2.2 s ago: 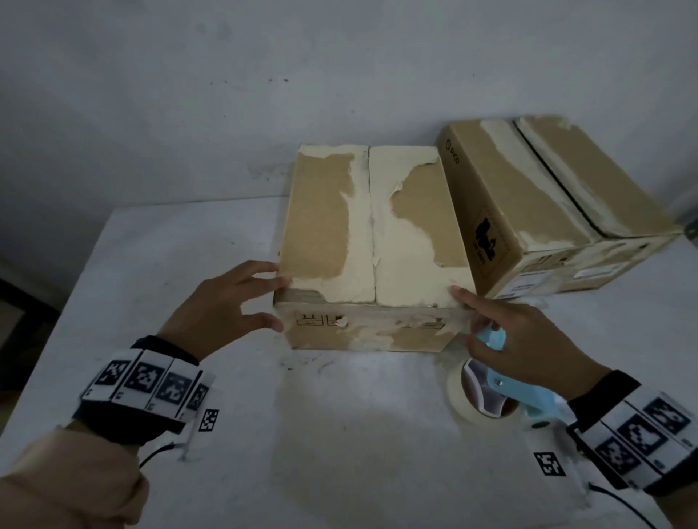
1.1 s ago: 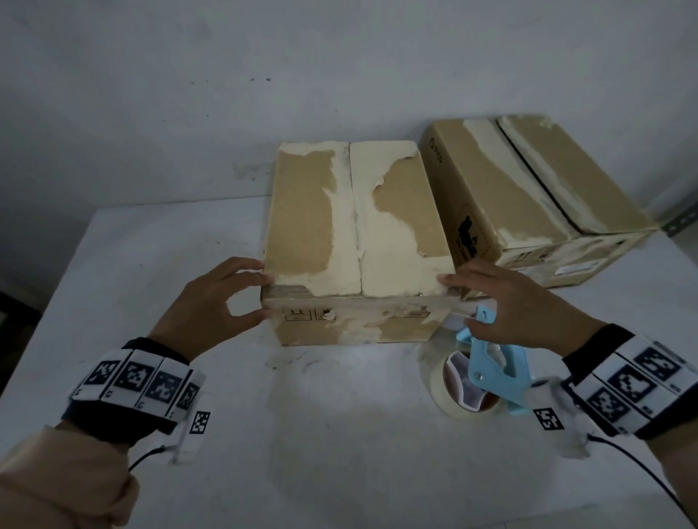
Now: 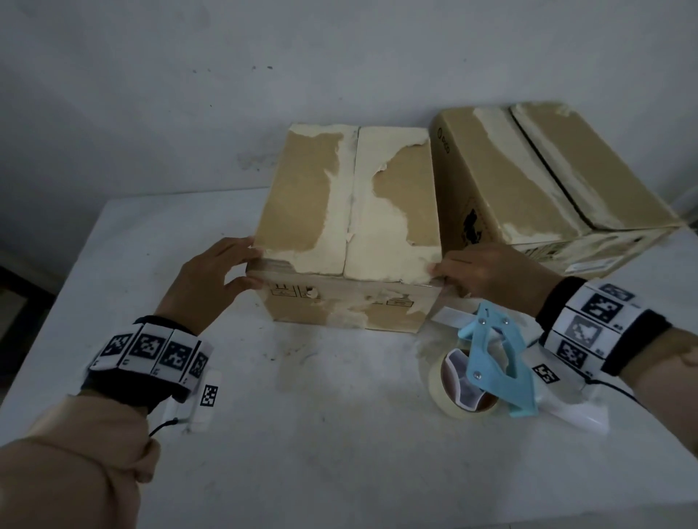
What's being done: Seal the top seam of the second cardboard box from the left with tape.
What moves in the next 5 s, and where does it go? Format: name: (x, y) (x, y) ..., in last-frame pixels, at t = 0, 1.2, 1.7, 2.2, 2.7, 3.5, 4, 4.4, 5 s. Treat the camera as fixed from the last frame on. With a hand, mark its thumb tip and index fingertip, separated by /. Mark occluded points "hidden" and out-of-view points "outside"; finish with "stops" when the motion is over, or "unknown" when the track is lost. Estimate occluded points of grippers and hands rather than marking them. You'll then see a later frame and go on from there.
cardboard box with torn pale top: (349, 225) (343, 232) (337, 231) (328, 228) (328, 250) (370, 333) (391, 323) stops
blue tape dispenser with tape roll: (487, 366) (487, 366) (487, 366) (490, 372) (586, 320) (464, 130) (419, 102) (404, 81) (350, 107)
left hand: (257, 284)/(257, 253) (309, 263)/(287, 236) (341, 286)/(333, 269) (366, 305)/(347, 283) (301, 239)/(277, 209) (308, 370)/(270, 255) (271, 253)/(286, 261) (321, 176)/(332, 194) (295, 195)/(312, 199)
right hand: (445, 280)/(436, 275) (387, 313)/(378, 256) (460, 330)/(468, 286) (496, 413)/(516, 343) (685, 344)/(612, 305) (486, 184)/(490, 151) (463, 159)/(457, 131) (452, 152)/(461, 121) (412, 182)/(428, 119)

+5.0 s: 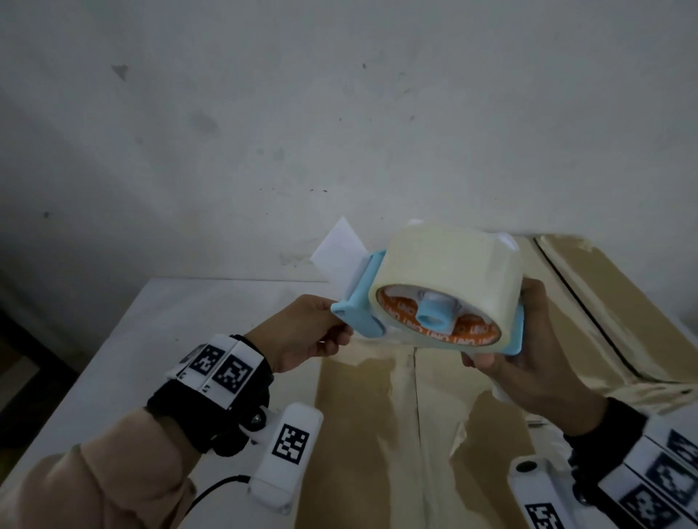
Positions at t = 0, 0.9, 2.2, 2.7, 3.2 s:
blue tape dispenser with tape roll: (438, 294) (453, 278) (417, 281) (406, 287) (407, 289)
left hand: (344, 317)/(362, 326) (344, 299)/(357, 310) (318, 310)/(312, 315) (317, 325)/(311, 328) (328, 327)/(328, 346)
right hand: (481, 349)/(491, 286) (484, 307)/(491, 246) (458, 304)/(451, 260) (445, 302)/(436, 266) (435, 304)/(435, 277)

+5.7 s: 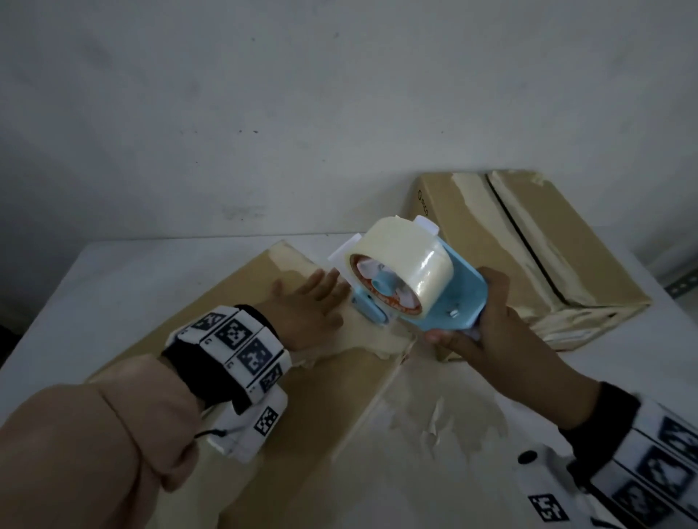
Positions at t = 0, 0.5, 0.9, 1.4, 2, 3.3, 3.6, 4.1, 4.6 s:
blue tape dispenser with tape roll: (409, 278) (495, 338) (520, 364) (500, 382) (522, 418) (426, 408) stops
left hand: (337, 319)/(343, 284) (335, 311)/(347, 278) (334, 312)/(348, 280) (334, 313)/(350, 280) (337, 316)/(349, 282) (331, 310)/(342, 265) (324, 294)/(336, 272) (329, 276)/(336, 280) (292, 255)/(286, 272)
right hand: (439, 340)/(463, 271) (502, 413)/(545, 330) (542, 449)/(558, 357) (525, 427)/(537, 368) (531, 471)/(564, 415) (399, 405)/(426, 342) (348, 326)/(371, 279) (320, 299)/(348, 296) (342, 297)/(366, 298)

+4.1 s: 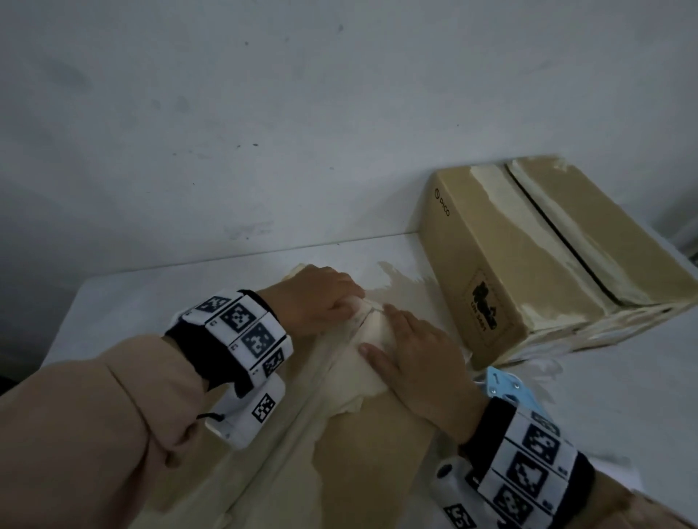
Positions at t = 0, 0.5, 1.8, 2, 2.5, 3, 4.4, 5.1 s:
left hand: (362, 303)/(363, 300) (314, 279)/(307, 297) (259, 274)/(257, 293) (258, 274)/(270, 274) (268, 273)/(263, 245) (268, 286)/(276, 252) (291, 505)/(264, 450) (312, 492)/(297, 392)
right hand: (359, 333)/(380, 317) (377, 323)/(400, 318) (372, 300)/(386, 284) (370, 300)/(375, 298) (379, 309)/(384, 269) (380, 306)/(379, 274) (299, 383)/(289, 311) (306, 418)/(281, 350)

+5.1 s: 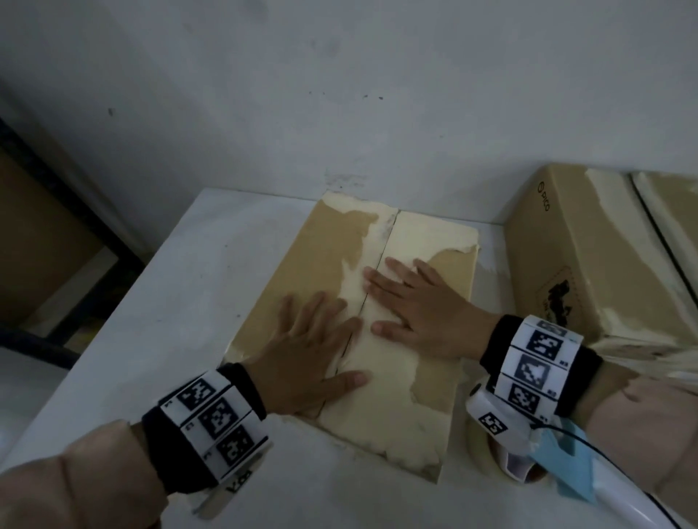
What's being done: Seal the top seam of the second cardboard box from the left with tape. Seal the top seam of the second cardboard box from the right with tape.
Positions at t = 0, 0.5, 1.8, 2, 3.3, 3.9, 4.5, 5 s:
cardboard box with torn pale top: (358, 327) (358, 326) (224, 241) (203, 232) (314, 226) stops
blue tape dispenser with tape roll: (542, 449) (542, 449) (542, 449) (542, 449) (542, 449) (535, 431) outside outside
cardboard box with dark open seam: (609, 262) (609, 262) (609, 262) (609, 262) (609, 262) (609, 262) (609, 262) (689, 294)
left hand: (369, 379)/(363, 316) (361, 366)/(343, 343) (214, 234)/(206, 211) (195, 225)/(189, 204) (435, 287)/(422, 259) (508, 372)/(485, 344) (571, 289)/(528, 258) (628, 249)/(602, 212)
right hand: (375, 327)/(359, 278) (395, 318)/(379, 270) (261, 244)/(275, 215) (243, 234)/(258, 206) (551, 380)/(518, 312) (568, 516)/(573, 430) outside outside

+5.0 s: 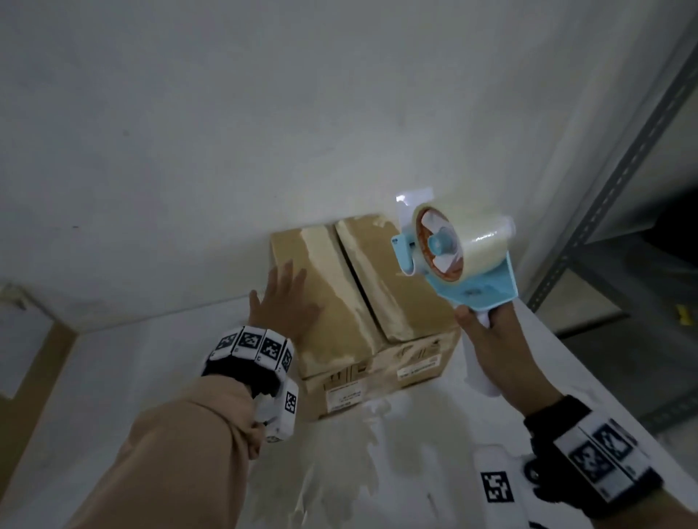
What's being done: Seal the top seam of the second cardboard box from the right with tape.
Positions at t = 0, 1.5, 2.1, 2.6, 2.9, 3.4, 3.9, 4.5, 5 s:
blue tape dispenser with tape roll: (460, 256) (426, 254) (338, 272) (342, 261) (337, 270) (325, 280) (333, 293) (309, 343) (298, 358)
cardboard box with dark open seam: (360, 311) (346, 395) (336, 439) (315, 429) stops
left hand: (318, 290)/(301, 265) (276, 344)/(255, 312) (246, 391)/(232, 357) (240, 301)/(264, 315) (256, 311)/(267, 315) (239, 314)/(246, 315) (187, 312)/(196, 330) (202, 361)/(200, 372) (205, 378)/(202, 383)
right hand: (450, 302)/(463, 275) (450, 299)/(426, 299) (366, 322)/(356, 310) (336, 304)/(333, 317) (340, 310)/(326, 317) (330, 320)/(328, 316) (365, 329)/(365, 327) (337, 395)/(321, 360) (309, 417)/(309, 369)

